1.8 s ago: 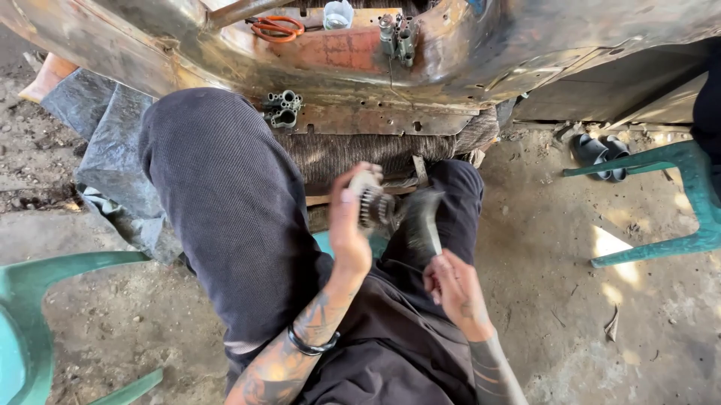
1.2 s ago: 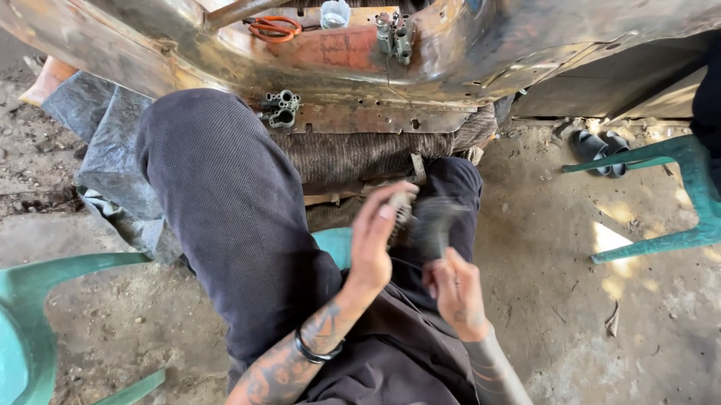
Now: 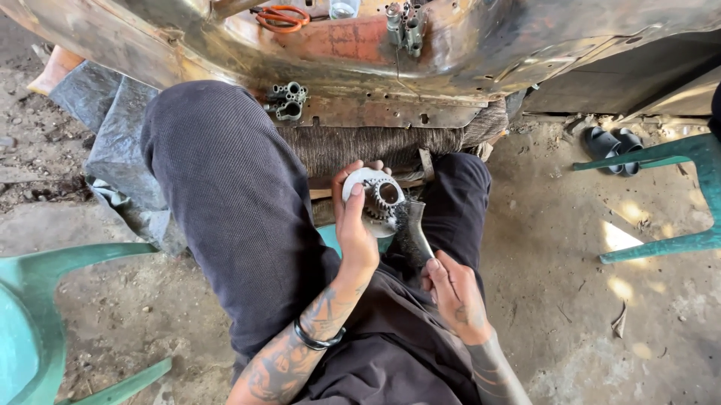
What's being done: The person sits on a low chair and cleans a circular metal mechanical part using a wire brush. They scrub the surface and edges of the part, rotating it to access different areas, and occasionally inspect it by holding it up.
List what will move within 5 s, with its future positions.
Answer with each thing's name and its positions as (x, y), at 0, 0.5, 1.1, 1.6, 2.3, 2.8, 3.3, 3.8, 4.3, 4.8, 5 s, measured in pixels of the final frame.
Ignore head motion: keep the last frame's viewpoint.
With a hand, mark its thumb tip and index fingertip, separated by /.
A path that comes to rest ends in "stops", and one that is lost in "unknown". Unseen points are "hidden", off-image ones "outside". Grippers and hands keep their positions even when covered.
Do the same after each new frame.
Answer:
round metal gear plate: (375, 200) (375, 203) (362, 197) (388, 208) (362, 202) (352, 198) (371, 204) (398, 215) (418, 230) (397, 206) (371, 198)
wire brush with red handle: (416, 240) (418, 235) (429, 243) (479, 236) (409, 239) (412, 238) (454, 224) (474, 219) (470, 224) (434, 233) (446, 230)
left hand: (357, 188)/(360, 168) (356, 195)/(377, 170) (340, 188)/(355, 164) (369, 195)/(385, 176) (345, 190)/(355, 164) (330, 187)/(339, 160) (356, 195)/(365, 168) (386, 206)/(401, 178) (410, 214)/(426, 193) (388, 201)/(402, 178) (356, 187)/(369, 169)
right hand: (431, 258)/(427, 283) (429, 260)/(425, 293) (440, 271)/(428, 290) (479, 260)/(458, 279) (423, 266)/(424, 295) (425, 266)/(418, 288) (458, 251)/(434, 277) (471, 250)/(444, 265) (464, 257)/(436, 278) (439, 263)/(427, 287) (453, 265)/(435, 290)

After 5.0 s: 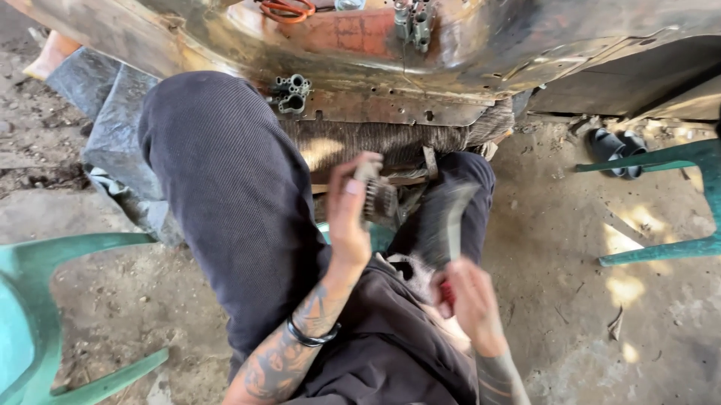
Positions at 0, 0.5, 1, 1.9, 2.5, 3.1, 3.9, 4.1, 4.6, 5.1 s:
round metal gear plate: (374, 194) (390, 204) (390, 209) (381, 202) (415, 223) (368, 201) (378, 212) (378, 211) (380, 220) (387, 238)
wire brush with red handle: (448, 228) (471, 220) (457, 223) (452, 231) (465, 228) (418, 238) (467, 221) (486, 222) (505, 232) (522, 252)
left hand: (359, 182)/(373, 164) (375, 192)/(388, 169) (381, 194)/(392, 174) (372, 180)/(381, 168) (404, 201)/(427, 187) (343, 177)/(370, 160) (349, 180)/(395, 167) (351, 182)/(400, 166) (346, 204)/(407, 174) (351, 227)/(413, 201)
right hand: (454, 263)/(434, 288) (473, 249)/(454, 272) (458, 251)/(440, 274) (450, 266)/(436, 281) (462, 260)/(439, 281) (424, 265)/(423, 291) (478, 244)/(449, 264) (491, 248)/(457, 260) (503, 267)/(465, 280) (512, 287)/(473, 297)

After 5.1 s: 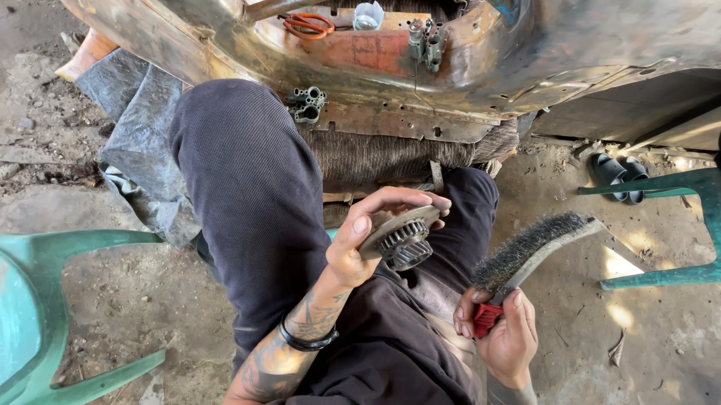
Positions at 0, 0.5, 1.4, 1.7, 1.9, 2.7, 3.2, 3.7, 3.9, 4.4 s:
round metal gear plate: (401, 236) (409, 241) (415, 248) (410, 246) (408, 240) (387, 209) (386, 207) (389, 213) (383, 211) (396, 224)
wire brush with red handle: (525, 260) (524, 279) (471, 274) (461, 267) (449, 261) (439, 253) (419, 256) (426, 258) (459, 253) (432, 265)
left hand: (368, 223)/(426, 204) (401, 256)/(440, 218) (426, 282)/(443, 226) (420, 268)/(433, 222) (417, 263)/(428, 218) (373, 211)/(393, 178) (377, 201)/(392, 173) (387, 220)/(398, 184) (377, 216)/(394, 181) (391, 236)/(407, 194)
right hand: (516, 293)/(477, 302) (513, 305)/(478, 320) (491, 296)/(473, 309) (479, 287)/(472, 312) (465, 284)/(473, 310) (457, 279)/(451, 301) (439, 278)/(440, 285) (445, 281)/(438, 295) (470, 278)/(452, 289) (448, 281)/(439, 290)

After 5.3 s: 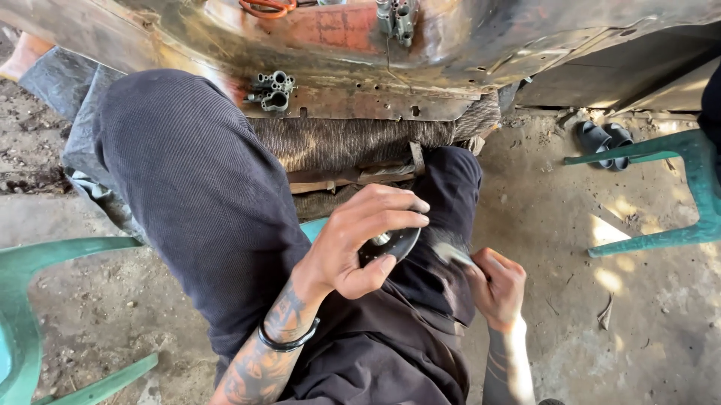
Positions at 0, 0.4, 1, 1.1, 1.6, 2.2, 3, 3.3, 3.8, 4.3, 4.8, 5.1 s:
round metal gear plate: (393, 241) (400, 252) (387, 252) (383, 250) (380, 230) (377, 214) (368, 211) (372, 213) (388, 218) (392, 222) (400, 216) (396, 215)
wire brush with red handle: (456, 255) (449, 271) (424, 271) (432, 271) (455, 257) (420, 246) (410, 246) (409, 250) (425, 252) (433, 251) (435, 251) (454, 255)
left hand: (392, 256)/(424, 226) (394, 267)/(431, 238) (356, 261)/(413, 237) (346, 250)/(410, 229) (339, 210)/(401, 179) (352, 183)/(384, 175) (351, 186)/(365, 164) (353, 183)/(374, 167) (371, 183)/(405, 176) (368, 191)/(414, 178) (372, 176)/(412, 173) (371, 192)/(412, 175)
right hand: (473, 259)/(476, 277) (470, 282)/(474, 291) (446, 279)/(461, 292) (457, 281)/(446, 293) (462, 271)/(438, 286) (437, 262)/(435, 265) (432, 269)/(430, 270) (432, 270)/(433, 264) (445, 271)/(450, 264) (456, 272)/(458, 265) (458, 271)/(463, 263) (475, 278)/(478, 268)

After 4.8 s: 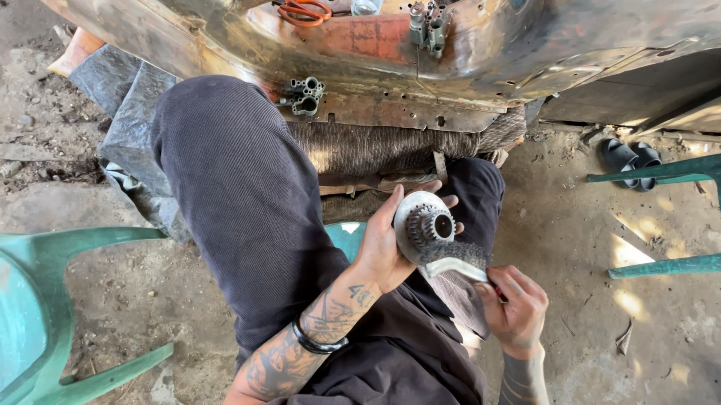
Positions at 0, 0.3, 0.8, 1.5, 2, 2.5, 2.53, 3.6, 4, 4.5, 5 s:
round metal gear plate: (425, 227) (421, 226) (433, 236) (436, 239) (438, 248) (435, 259) (436, 261) (438, 275) (436, 265) (438, 234) (433, 239)
wire brush with red handle: (457, 263) (476, 269) (461, 283) (487, 277) (476, 284) (486, 307) (484, 304) (522, 305) (511, 287) (534, 251) (480, 273)
left hand: (400, 186)/(439, 186) (398, 202)/(439, 188) (415, 197)/(456, 202) (415, 197)/(464, 206) (426, 201)/(472, 222) (432, 209)/(475, 245) (435, 211)/(476, 247) (442, 227)/(450, 253) (436, 216)/(443, 237) (417, 192)/(450, 212) (422, 207)/(457, 216)
right hand: (480, 286)/(484, 277) (497, 293)/(500, 284) (486, 301)/(499, 295) (514, 304)/(520, 290) (509, 307)/(519, 295) (520, 324)/(532, 314) (519, 322)/(531, 313) (558, 320)/(562, 305) (546, 308)/(553, 294) (548, 285)/(528, 286) (507, 299)/(501, 322)

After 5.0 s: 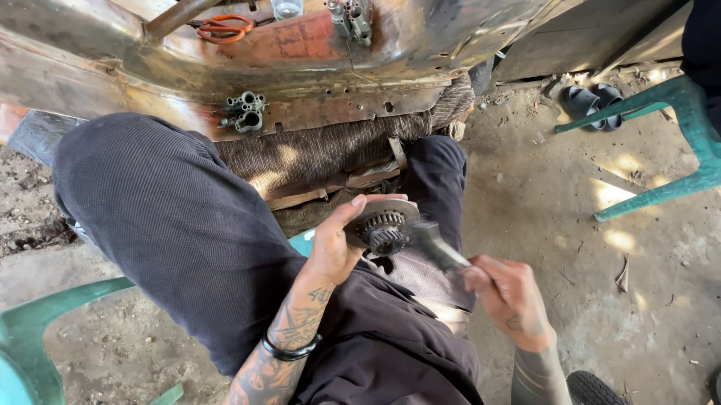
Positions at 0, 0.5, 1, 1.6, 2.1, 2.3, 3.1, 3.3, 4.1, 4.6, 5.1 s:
round metal gear plate: (383, 227) (374, 216) (392, 214) (370, 213) (356, 214) (343, 207) (335, 192) (299, 195) (232, 142) (253, 142) (275, 137)
wire brush with red handle: (442, 250) (422, 269) (411, 254) (425, 215) (419, 244) (468, 163) (667, 97) (558, 89) (248, 84) (279, 92) (318, 80)
left hand: (364, 198)/(403, 199) (342, 199)/(391, 185) (367, 190)/(400, 181) (342, 186)/(380, 174) (330, 187)/(367, 168) (317, 181)/(353, 160) (314, 173)/(323, 156) (274, 182)/(281, 162) (170, 160)/(180, 95) (176, 149)/(220, 78) (201, 139)/(246, 85)
right hand: (470, 269)/(471, 293) (459, 278)/(451, 284) (447, 270)/(450, 262) (455, 235)/(463, 244) (463, 249)/(467, 240) (499, 186)/(510, 196) (720, 120)/(719, 91) (622, 90)/(668, 72) (302, 53)/(333, 40) (320, 11)/(360, 42) outside/(387, 13)

